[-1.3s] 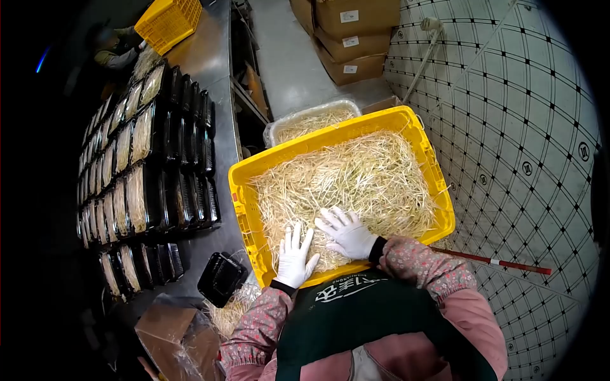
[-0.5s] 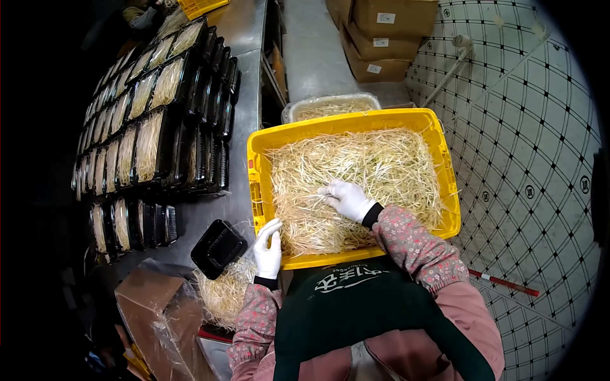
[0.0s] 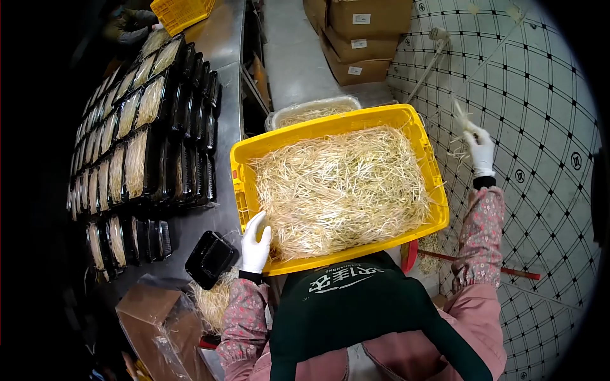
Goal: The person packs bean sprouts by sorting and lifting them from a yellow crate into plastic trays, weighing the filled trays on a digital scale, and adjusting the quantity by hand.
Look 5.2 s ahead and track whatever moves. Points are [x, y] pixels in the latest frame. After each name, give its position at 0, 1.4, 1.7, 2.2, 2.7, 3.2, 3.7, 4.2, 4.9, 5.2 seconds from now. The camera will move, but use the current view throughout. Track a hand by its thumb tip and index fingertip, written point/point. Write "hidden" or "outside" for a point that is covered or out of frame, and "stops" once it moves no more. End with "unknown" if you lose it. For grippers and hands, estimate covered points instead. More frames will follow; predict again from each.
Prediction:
bunch of bean sprouts: hidden hidden [315, 219] [321, 201] [329, 190] [313, 209] [313, 209] [313, 209] [338, 198] [338, 205]
small tuft of sprout scraps: hidden hidden hidden hidden hidden hidden [309, 185] [463, 138] hidden hidden
left hand: [266, 228]/[262, 216] [317, 161]/[313, 144] [312, 232]/[300, 202] [292, 230]/[284, 205] [296, 227]/[299, 206] [306, 240]/[298, 211] [294, 245]/[291, 231] [289, 238]/[283, 221] [301, 208]/[291, 179] [277, 204]/[266, 180]
right hand: [464, 133]/[469, 122] [350, 147]/[350, 133] [328, 230]/[327, 190] [360, 201]/[347, 173] [356, 173]/[346, 145] [350, 186]/[349, 156] [309, 197]/[310, 186] [465, 139]/[477, 129] [367, 192]/[363, 180] [366, 188]/[372, 160]

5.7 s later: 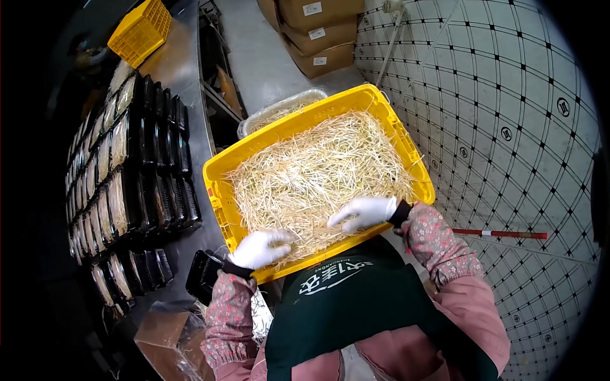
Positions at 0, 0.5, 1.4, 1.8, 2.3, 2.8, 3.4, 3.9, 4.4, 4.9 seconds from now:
bunch of bean sprouts: [305, 210] [303, 231] [301, 223] [303, 210] [292, 208] [293, 187] [296, 174] [285, 191] [279, 214] [295, 176]
left hand: [290, 251]/[294, 239] [289, 230]/[279, 212] [293, 243]/[279, 216] [277, 252]/[258, 225] [286, 245]/[267, 210] [285, 215]/[277, 162] [267, 220]/[270, 204] [279, 232]/[262, 215] [291, 237]/[279, 225] [192, 293]/[188, 305]
right hand: [344, 231]/[330, 226] [332, 224]/[319, 212] [331, 214]/[314, 193] [347, 192]/[340, 164] [311, 199]/[295, 151] [319, 207]/[299, 158] [330, 162]/[325, 142] [288, 159]/[302, 130] [298, 235]/[281, 190] [309, 198]/[299, 151]

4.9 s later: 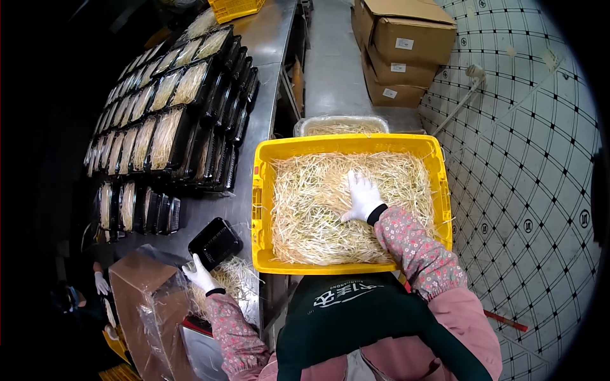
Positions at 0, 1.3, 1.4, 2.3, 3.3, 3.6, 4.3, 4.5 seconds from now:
black plastic tray: [215, 244] [197, 335] [199, 340] [197, 350] stops
bunch of bean sprouts: [343, 190] [186, 348] [188, 354] [190, 355] [188, 367] stops
left hand: [194, 254]/[183, 262] [191, 350]/[174, 345] [194, 358]/[183, 352] [198, 359]/[184, 356] outside [201, 365]/[188, 363] [198, 374]/[183, 372] [200, 356]/[182, 353]
right hand: [345, 215]/[354, 170] [191, 347]/[174, 341] [193, 352]/[179, 350] [180, 339]/[181, 336] [207, 369]/[189, 360] [207, 366]/[188, 360] [185, 307]/[177, 301] [197, 351]/[172, 341]

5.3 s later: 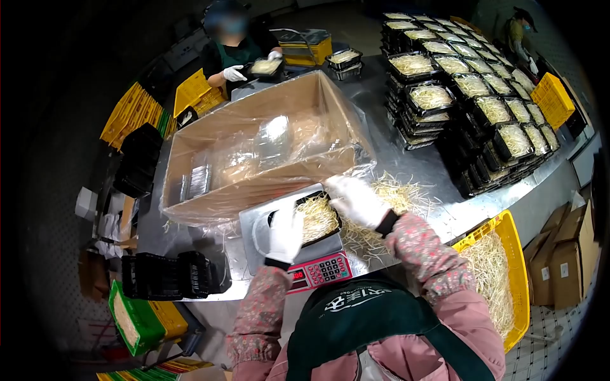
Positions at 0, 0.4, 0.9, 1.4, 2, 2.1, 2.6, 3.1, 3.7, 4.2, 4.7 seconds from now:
black plastic tray: [305, 220] [305, 220] [305, 220] [305, 220] [306, 225] [305, 225] [305, 227] [350, 231] [437, 84] stops
clear plastic lid: hidden hidden [306, 137] [281, 201] [306, 222] [305, 223] [305, 225] [349, 230] [437, 83] stops
bunch of bean sprouts: [313, 219] [313, 219] [313, 219] [313, 219] [306, 225] [306, 226] [305, 227] [349, 232] [437, 83] stops
left hand: [299, 218]/[294, 204] [320, 226]/[310, 207] [282, 221]/[276, 206] [232, 216]/[244, 204] [272, 222]/[271, 216] [272, 223]/[273, 218] [283, 252]/[282, 248] [312, 240]/[307, 236] [276, 232]/[263, 223] [375, 224]/[366, 201] [206, 263]/[185, 267]
right hand: [334, 201]/[332, 190] [294, 227]/[304, 204] [320, 144]/[322, 142] [323, 206]/[313, 208] [322, 199]/[327, 196] [320, 198]/[322, 197] [335, 231]/[343, 225] [361, 222]/[367, 211] [446, 85]/[446, 93] [446, 133]/[441, 134] [449, 177]/[445, 177]

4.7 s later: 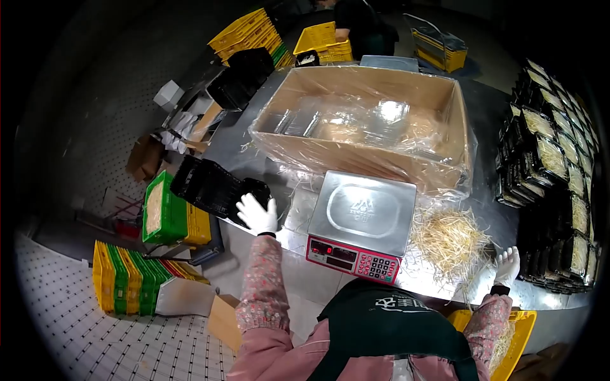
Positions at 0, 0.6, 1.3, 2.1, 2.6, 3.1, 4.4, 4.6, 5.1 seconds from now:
black plastic tray: [250, 200] [256, 206] [497, 260] [492, 266] stops
bunch of bean sprouts: hidden hidden hidden outside outside outside [471, 373] stops
left hand: [272, 200]/[249, 194] [258, 213]/[257, 209] [475, 273]/[484, 276] outside outside outside [506, 356]/[522, 353] [469, 369]/[480, 370] [469, 367]/[480, 367]
right hand: [517, 249]/[514, 246] [497, 254]/[496, 249] [444, 336]/[444, 333] outside outside outside outside [454, 378]/[474, 380] [461, 379]/[475, 380]

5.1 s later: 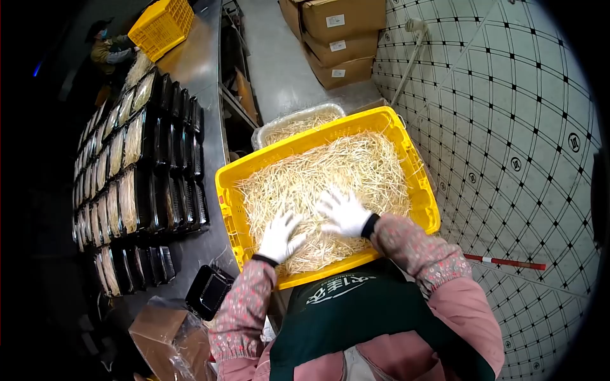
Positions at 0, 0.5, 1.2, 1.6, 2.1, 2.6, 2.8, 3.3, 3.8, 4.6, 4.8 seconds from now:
bunch of bean sprouts: [311, 224] [306, 220] [309, 203] [307, 210] [307, 183] [316, 185] [309, 188] [295, 196] [291, 204] [303, 196] [291, 197]
left hand: [303, 238]/[299, 216] [298, 223]/[282, 202] [272, 251]/[270, 231] [300, 258]/[283, 221] [302, 212]/[288, 170] [280, 232]/[280, 211] [288, 224]/[304, 197] [288, 228]/[278, 222] [279, 247]/[275, 233] [204, 305]/[204, 307] [197, 311]/[193, 314]
right hand: [323, 229]/[318, 201] [315, 191]/[322, 172] [349, 182]/[341, 154] [325, 204]/[326, 153] [332, 205]/[314, 158] [354, 168]/[356, 153] [324, 186]/[321, 159] [300, 196]/[308, 163] [307, 221]/[306, 175] [323, 211]/[306, 167] [316, 209]/[297, 163]

